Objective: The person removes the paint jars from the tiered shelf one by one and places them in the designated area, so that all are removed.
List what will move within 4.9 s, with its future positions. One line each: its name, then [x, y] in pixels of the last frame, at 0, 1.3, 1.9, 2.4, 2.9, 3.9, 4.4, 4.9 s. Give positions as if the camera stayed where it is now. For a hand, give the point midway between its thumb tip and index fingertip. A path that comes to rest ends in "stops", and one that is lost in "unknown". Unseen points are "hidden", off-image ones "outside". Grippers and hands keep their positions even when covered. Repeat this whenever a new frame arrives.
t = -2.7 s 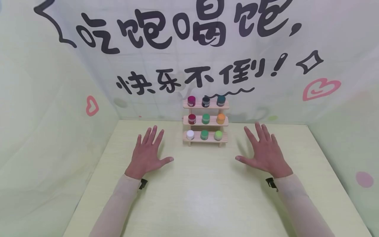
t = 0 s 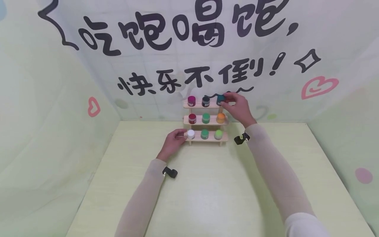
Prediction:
dark teal paint jar: [220, 100] [228, 102] [241, 111] [254, 118] [260, 127] [256, 134] stops
right hand: [223, 98] [229, 101] [242, 109] [255, 117] [261, 127] [258, 134] [264, 127] [259, 121]

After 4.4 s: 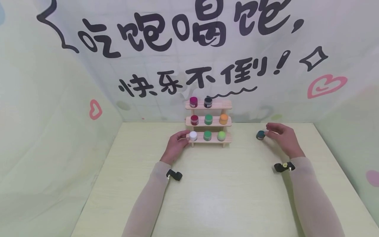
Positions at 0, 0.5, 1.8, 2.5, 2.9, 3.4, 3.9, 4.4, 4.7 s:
black paint jar: [208, 102] [208, 102] [208, 102] [208, 102] [208, 102] [215, 102] [215, 118] stops
right hand: [269, 128] [263, 122] [226, 104] [209, 101] [208, 101] [215, 101] [218, 109] [220, 112] [217, 116]

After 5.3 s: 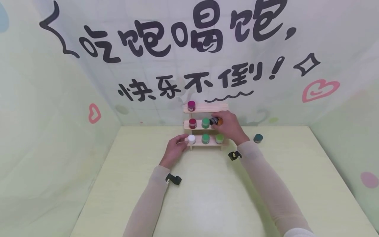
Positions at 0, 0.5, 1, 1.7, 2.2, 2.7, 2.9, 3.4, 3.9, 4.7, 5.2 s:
black paint jar: [214, 120] [214, 118] [218, 114] [231, 116] [242, 121] [256, 124] [260, 125] [269, 129] [272, 136] [271, 139] [271, 140]
right hand: [213, 121] [213, 120] [219, 113] [233, 115] [243, 121] [258, 123] [262, 123] [272, 127] [275, 134] [276, 136] [276, 128]

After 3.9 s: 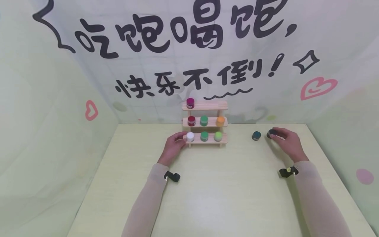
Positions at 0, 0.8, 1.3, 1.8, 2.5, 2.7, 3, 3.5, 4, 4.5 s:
right hand: [274, 132] [274, 134] [274, 126] [263, 120] [242, 115] [237, 112] [225, 110] [211, 107] [197, 102] [189, 102]

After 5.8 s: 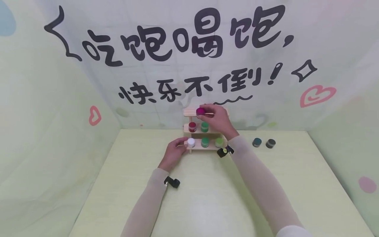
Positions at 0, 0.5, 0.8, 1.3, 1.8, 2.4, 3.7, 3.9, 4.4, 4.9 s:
magenta paint jar: [200, 112] [212, 118] [220, 121] [233, 126] [246, 130] [264, 133] [285, 142] stops
right hand: [200, 111] [212, 118] [219, 122] [233, 126] [246, 130] [265, 132] [286, 142] [285, 143] [285, 144] [292, 139]

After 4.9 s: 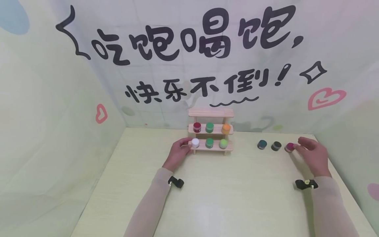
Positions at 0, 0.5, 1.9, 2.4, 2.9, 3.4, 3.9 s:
orange paint jar: [226, 128] [226, 128] [226, 128] [226, 128] [226, 128] [233, 129] [244, 138]
right hand: [299, 142] [293, 135] [238, 127] [229, 127] [227, 127] [234, 129] [245, 137]

